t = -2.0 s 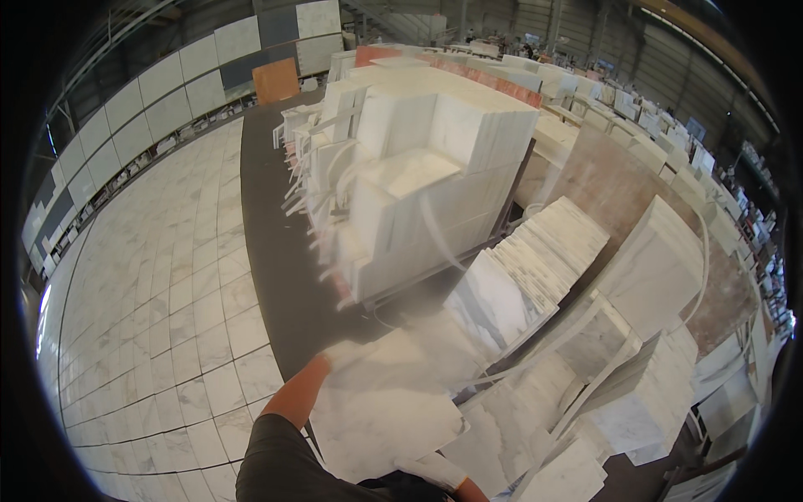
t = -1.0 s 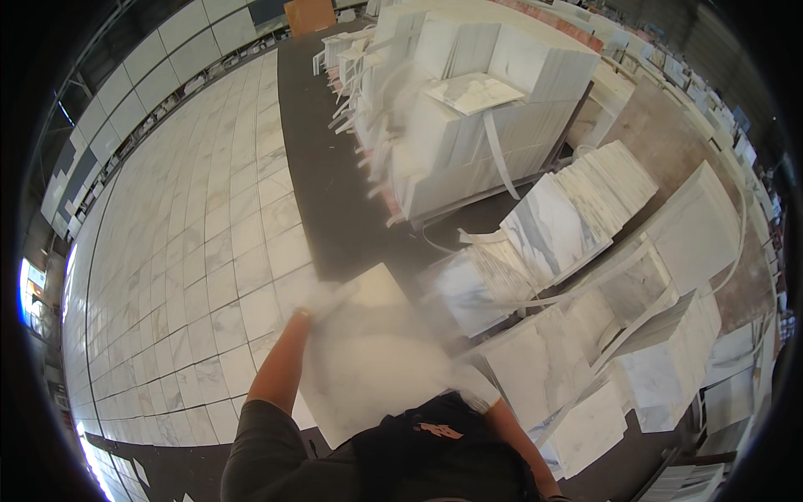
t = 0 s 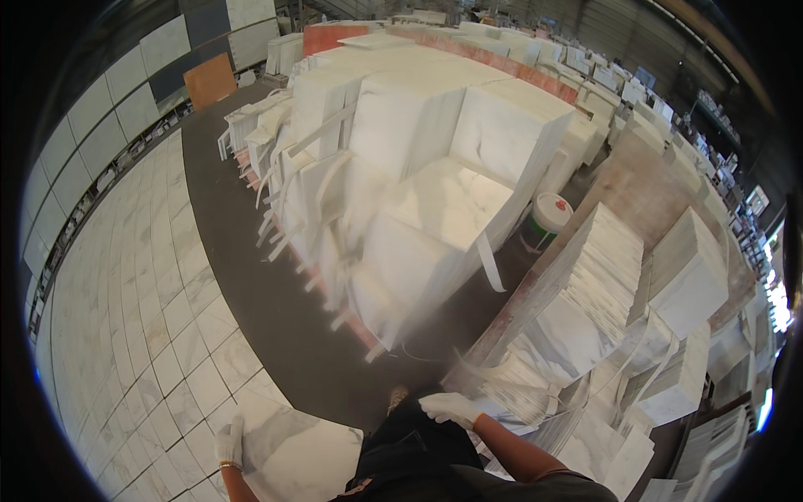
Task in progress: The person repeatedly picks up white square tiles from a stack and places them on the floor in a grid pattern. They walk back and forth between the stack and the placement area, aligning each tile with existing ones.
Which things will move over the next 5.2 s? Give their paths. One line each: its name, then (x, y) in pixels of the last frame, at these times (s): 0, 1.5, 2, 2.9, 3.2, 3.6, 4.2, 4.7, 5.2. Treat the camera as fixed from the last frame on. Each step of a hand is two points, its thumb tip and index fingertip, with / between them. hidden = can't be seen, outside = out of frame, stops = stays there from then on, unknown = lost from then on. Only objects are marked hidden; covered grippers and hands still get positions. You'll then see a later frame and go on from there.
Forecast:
white marble tile with broad grey band: (299, 454) (293, 318) (304, 311) (323, 306) (320, 305) (296, 316) (299, 315) (305, 314) (307, 298)
white marble tile with small dark streak: (499, 136) (489, 137) (492, 141) (531, 131) (511, 172) (504, 213) (497, 246) (496, 248) (490, 270)
left hand: (238, 418)/(241, 435) (259, 270)/(250, 291) (267, 264)/(259, 286) (283, 260)/(275, 280) (287, 254)/(279, 276) (266, 259)/(260, 280) (270, 257)/(262, 278) (277, 254)/(268, 275) (291, 236)/(279, 255)
right hand: (427, 402)/(421, 402) (514, 118)/(515, 113) (506, 128)/(513, 127) (561, 116)/(561, 103) (535, 148)/(535, 147) (538, 189)/(535, 193) (536, 220)/(529, 227) (533, 224)/(526, 231) (534, 275)/(529, 271)

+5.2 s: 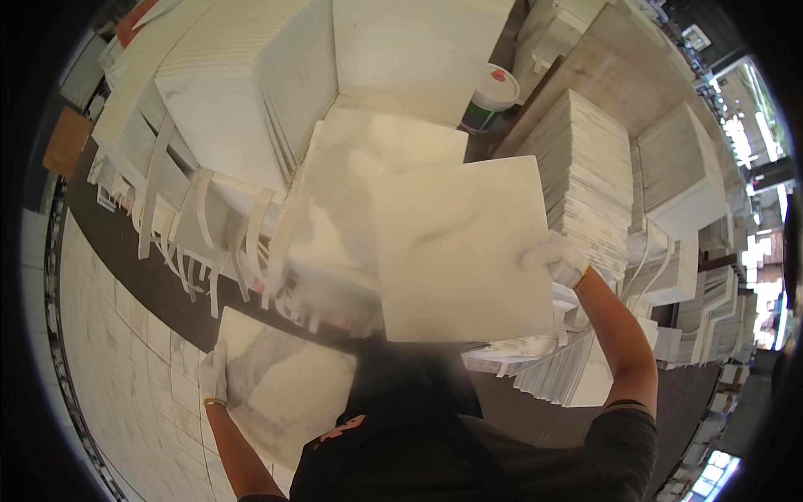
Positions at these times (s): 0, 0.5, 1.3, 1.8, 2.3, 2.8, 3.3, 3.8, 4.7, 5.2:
white marble tile with broad grey band: (284, 387) (262, 357) (413, 416) (497, 428) (562, 472) outside outside outside outside outside
white marble tile with small dark streak: (462, 251) (482, 391) outside outside outside outside outside outside outside outside
left hand: (219, 343)/(225, 360) (224, 296)/(223, 297) (472, 380)/(447, 366) (563, 412)/(554, 394) (596, 469)/(594, 454) outside/(592, 491) outside outside outside outside
right hand: (527, 258)/(518, 252) (493, 451)/(508, 424) outside outside outside outside outside outside outside outside

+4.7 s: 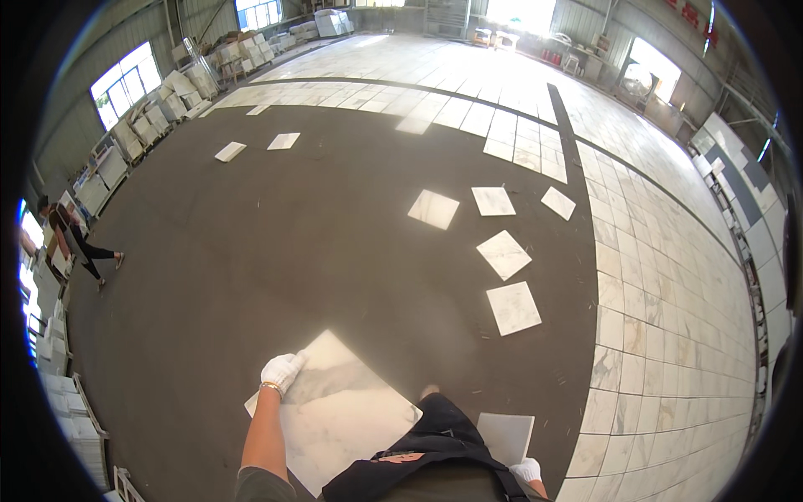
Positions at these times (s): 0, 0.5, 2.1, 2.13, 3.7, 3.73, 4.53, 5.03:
white marble tile with broad grey band: (336, 409) (331, 295) (357, 114) (359, 113) (432, 87) (433, 88) (436, 96) (442, 93)
white marble tile with small dark streak: (504, 438) (491, 362) (452, 158) (451, 157) (492, 147) (492, 149) stops
left hand: (303, 353)/(295, 368) (297, 251)/(291, 272) (357, 95)/(350, 100) (360, 93)/(353, 99) (435, 81)/(428, 83) (435, 82)/(428, 84) (433, 92)/(428, 92) (428, 98)/(423, 100)
right hand: (504, 470)/(510, 466) (508, 375)/(511, 379) (452, 153)/(455, 156) (452, 152)/(454, 155) (491, 144)/(495, 148) (492, 145)/(496, 150) (486, 153)/(493, 160) (461, 94)/(453, 100)

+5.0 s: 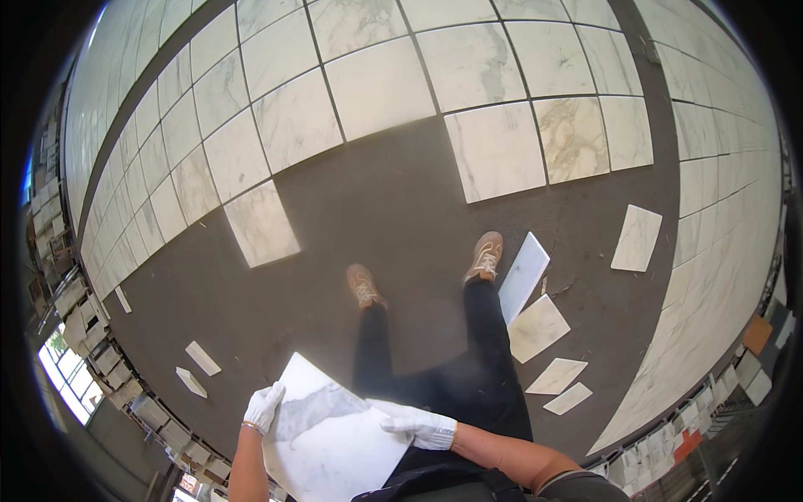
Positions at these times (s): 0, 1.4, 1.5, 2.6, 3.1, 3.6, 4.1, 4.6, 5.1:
white marble tile with broad grey band: (329, 437) (406, 233) (406, 230) (406, 177) stops
left hand: (282, 383)/(287, 396) (363, 237)/(366, 237) (365, 235)/(366, 234) (367, 183)/(371, 186) (370, 182)/(367, 183) (366, 199)/(361, 201) (377, 209)/(362, 206) (381, 202)/(364, 199) (379, 199)/(365, 197)
right hand: (381, 426)/(364, 409) (455, 212)/(457, 207) (455, 210)/(458, 205) (446, 166)/(450, 163) (444, 166)/(454, 161) (444, 170)/(456, 157) (455, 167)/(462, 159) (450, 179)/(458, 164) (456, 181)/(461, 164)

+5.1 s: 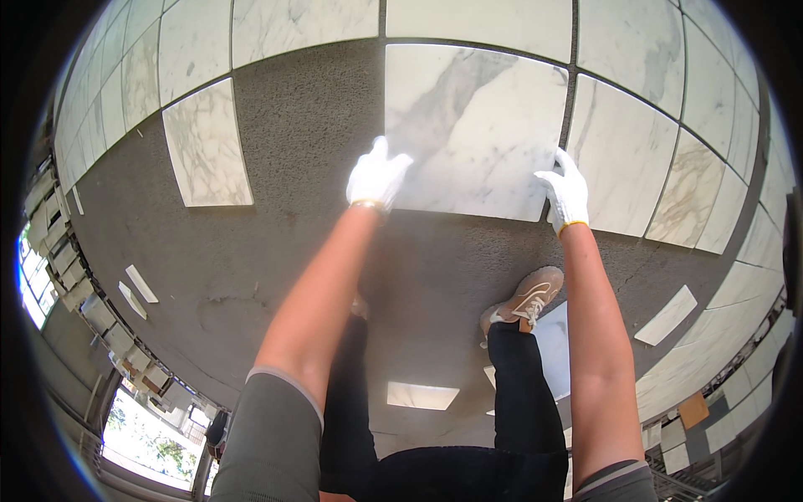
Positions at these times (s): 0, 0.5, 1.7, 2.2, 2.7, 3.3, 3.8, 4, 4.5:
white marble tile with small dark streak: (553, 348) (553, 348) (553, 348) (553, 348) (553, 348) (577, 342) (579, 348) (579, 348) (567, 358)
left hand: (409, 157)/(382, 143) (406, 160)/(379, 142) (543, 221)/(522, 196) (560, 210)/(539, 194) (559, 209)/(539, 186) (422, 254)/(424, 253) (404, 252)/(397, 239) (399, 199)/(373, 179) (409, 176)/(375, 149)
right hand: (540, 175)/(554, 150) (542, 176)/(553, 149) (641, 227)/(653, 205) (640, 198)/(649, 176) (645, 201)/(652, 179) (602, 374)/(610, 358) (566, 378)/(575, 368) (566, 375)/(571, 369) (623, 335)/(626, 330)

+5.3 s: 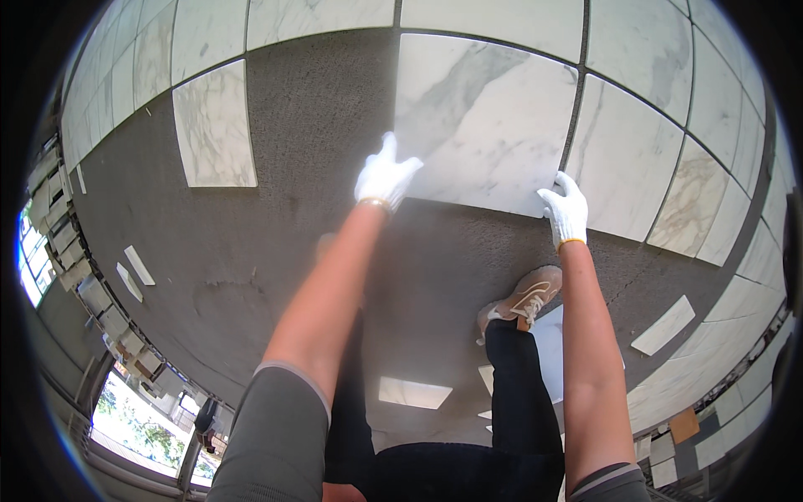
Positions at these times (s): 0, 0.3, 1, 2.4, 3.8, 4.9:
white marble tile with small dark streak: (552, 351) (552, 351) (552, 351) (575, 393) (281, 458) (381, 258)
left hand: (421, 162)/(385, 137) (423, 163)/(386, 136) (402, 278)/(393, 263) (274, 411)/(322, 345) (123, 427)/(86, 398) (211, 230)/(247, 226)
right hand: (542, 190)/(555, 176) (544, 192)/(555, 177) (574, 380)/(619, 368) outside unknown

